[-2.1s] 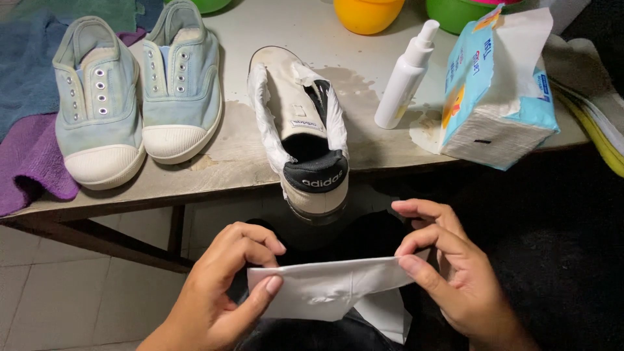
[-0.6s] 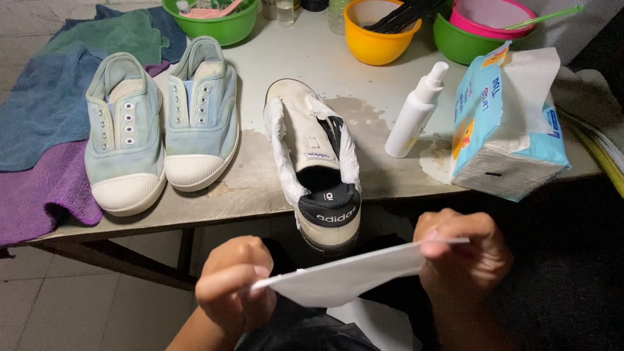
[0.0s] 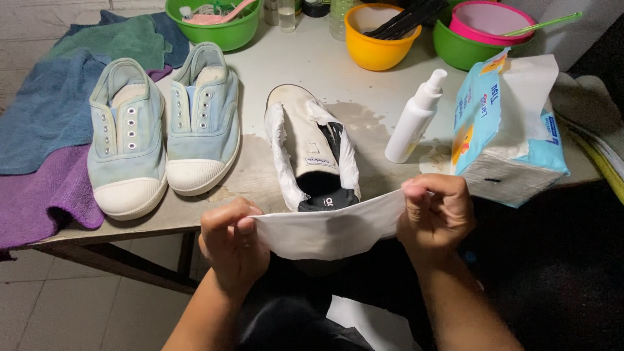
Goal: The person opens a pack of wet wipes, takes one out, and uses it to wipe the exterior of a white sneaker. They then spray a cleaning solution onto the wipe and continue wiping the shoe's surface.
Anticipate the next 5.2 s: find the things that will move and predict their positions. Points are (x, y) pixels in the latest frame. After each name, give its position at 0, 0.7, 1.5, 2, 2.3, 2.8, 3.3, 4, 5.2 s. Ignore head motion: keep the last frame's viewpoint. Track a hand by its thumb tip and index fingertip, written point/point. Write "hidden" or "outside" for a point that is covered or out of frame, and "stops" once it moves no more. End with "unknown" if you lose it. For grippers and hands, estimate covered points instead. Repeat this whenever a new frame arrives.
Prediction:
white tissue sheet: (372, 324) (372, 324) (372, 324) (372, 324) (372, 324) (377, 337) (356, 299) (310, 330) (324, 341)
left hand: (246, 223)/(248, 214) (275, 187)/(274, 179) (309, 279)/(273, 202) (309, 267)/(271, 187) (331, 335)/(341, 318) (344, 306)/(342, 302) (335, 283)/(328, 286) (293, 332)/(311, 283) (276, 289)/(283, 267)
right hand: (416, 189)/(415, 189) (372, 164)/(374, 169) (380, 270)/(364, 186) (375, 240)/(365, 167) (398, 258)/(384, 238) (369, 317)/(366, 314) (365, 286)/(355, 277) (363, 292)/(358, 295) outside/(384, 307)

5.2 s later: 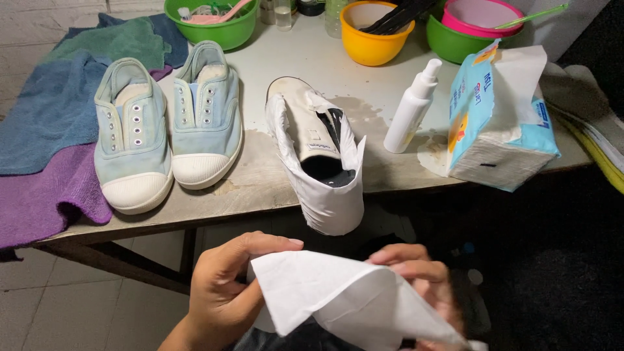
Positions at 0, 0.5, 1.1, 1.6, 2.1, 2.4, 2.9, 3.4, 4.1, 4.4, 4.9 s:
white tissue sheet: (346, 295) hidden hidden (374, 250) hidden (361, 241) (345, 184) (339, 158) (352, 181) (340, 181) (329, 186)
left hand: (289, 270)/(295, 249) (278, 281)/(278, 267) (285, 274)/(298, 248) (283, 287)/(293, 287) (277, 265)/(290, 278) (255, 284)/(293, 298) (287, 226)/(269, 172) (251, 184)/(266, 181) (261, 212)/(263, 203) (266, 180)/(275, 172) (279, 156)/(273, 147)
right hand: (400, 330)/(392, 285) (433, 301)/(428, 297) (453, 270)/(443, 277) (455, 260)/(447, 268) (457, 242)/(447, 250) (452, 272)/(415, 266) (415, 210)/(428, 176) (449, 194)/(439, 188) (431, 183)/(417, 180) (414, 161)/(405, 163) (359, 135)/(364, 134)

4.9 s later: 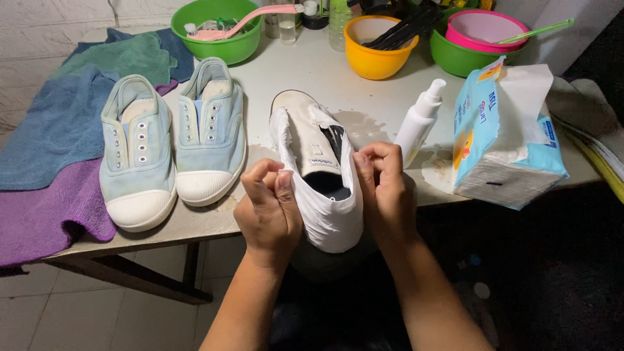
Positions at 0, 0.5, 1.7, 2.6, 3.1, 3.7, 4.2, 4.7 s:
white tissue sheet: (331, 222) (332, 226) (334, 227) (335, 226) (337, 225) (348, 218) (357, 208) (349, 208)
left hand: (281, 178)/(275, 167) (305, 265)/(259, 209) (331, 251)/(280, 196) (317, 242)/(311, 193) (316, 217)/(329, 212) (341, 211)/(359, 184) (363, 206)/(362, 182) (362, 216)/(349, 183)
right hand: (363, 154)/(368, 153) (371, 259)/(383, 188) (360, 164)/(372, 157) (368, 226)/(352, 184) (359, 212)/(338, 208) (369, 196)/(369, 185) (385, 225)/(381, 180) (359, 234)/(370, 178)

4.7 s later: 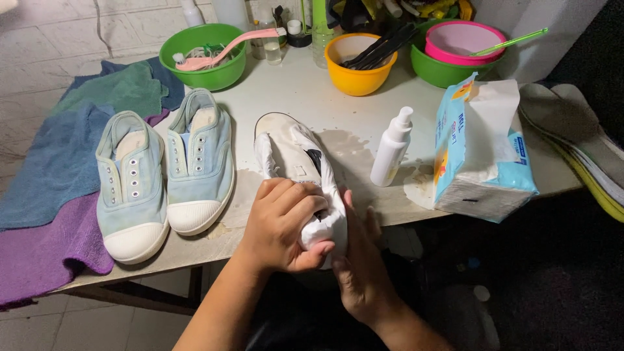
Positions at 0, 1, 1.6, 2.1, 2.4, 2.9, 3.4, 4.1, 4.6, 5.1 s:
white tissue sheet: (325, 232) (346, 207) (336, 214) (327, 221) (324, 221) (327, 221) (330, 217) stops
white spray bottle: (391, 150) (391, 150) (395, 246) (403, 290) (368, 281) (372, 272) (380, 267) (389, 235) (382, 211) (373, 228)
left hand: (332, 243)/(323, 208) (347, 213)/(349, 177) (315, 202)/(344, 179) (307, 199)/(341, 180) (304, 200)/(338, 181) (306, 201)/(340, 181) (306, 199)/(338, 183) (308, 199)/(332, 188) (309, 196)/(330, 185) (309, 197)/(330, 190)
right hand: (336, 256)/(347, 200) (379, 160)/(434, 117) (396, 252)/(410, 179) (440, 281)/(374, 222) (365, 280)/(375, 222) (347, 276)/(369, 237) (356, 268)/(380, 225) (365, 246)/(371, 195) (365, 221)/(358, 175) (353, 239)/(353, 194)

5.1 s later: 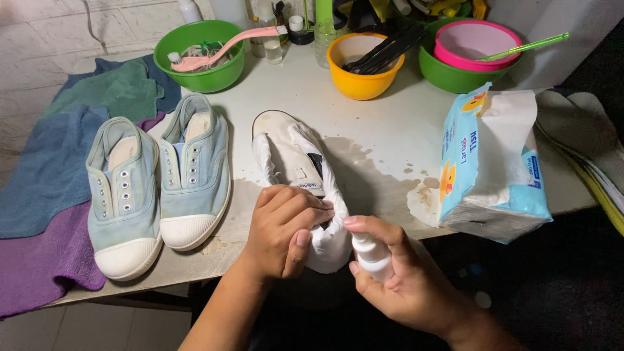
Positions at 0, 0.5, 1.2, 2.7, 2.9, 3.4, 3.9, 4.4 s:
white tissue sheet: (329, 248) (326, 251) (328, 252) (343, 244) (343, 245) (344, 245) (344, 246) (337, 247)
white spray bottle: (373, 256) (369, 284) (370, 296) (381, 270) (382, 260) (384, 255) (393, 260) (393, 255)
left hand: (305, 233)/(329, 218) (303, 242)/(327, 224) (304, 243)/(331, 221) (316, 241)/(335, 220) (315, 243)/(333, 221) (315, 244)/(331, 220) (315, 242)/(333, 221) (309, 241)/(331, 220)
right hand: (352, 269)/(353, 224) (344, 289)/(348, 251) (344, 297)/(363, 270) (357, 276)/(371, 231) (358, 268)/(371, 225) (361, 263)/(369, 220) (364, 254)/(373, 206) (368, 264)/(370, 248)

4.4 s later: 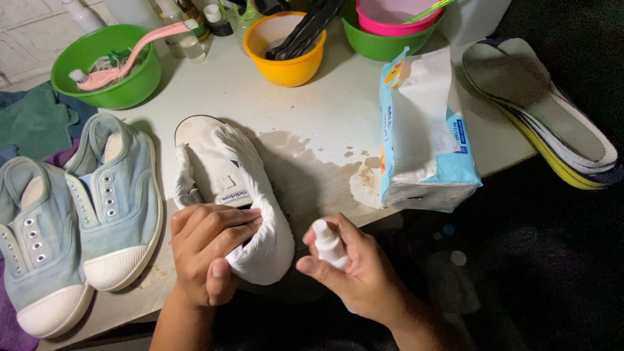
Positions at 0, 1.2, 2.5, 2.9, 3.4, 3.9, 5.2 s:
white tissue sheet: (263, 258) (305, 238) (302, 238) (297, 239) stops
white spray bottle: (331, 251) (335, 303) (307, 302) (304, 304) (305, 301) (294, 302) (330, 300)
left hand: (218, 264)/(260, 228) (279, 238)/(282, 214) (252, 253)/(272, 220) (239, 248)/(255, 229) (250, 278)/(259, 267) (232, 262)/(240, 265) (267, 287)/(300, 276)
right hand: (304, 267)/(309, 247) (332, 285)/(330, 285) (298, 283)/(315, 274) (291, 293)/(308, 280) (287, 293)/(305, 283) (274, 297)/(292, 282) (322, 291)/(336, 280)

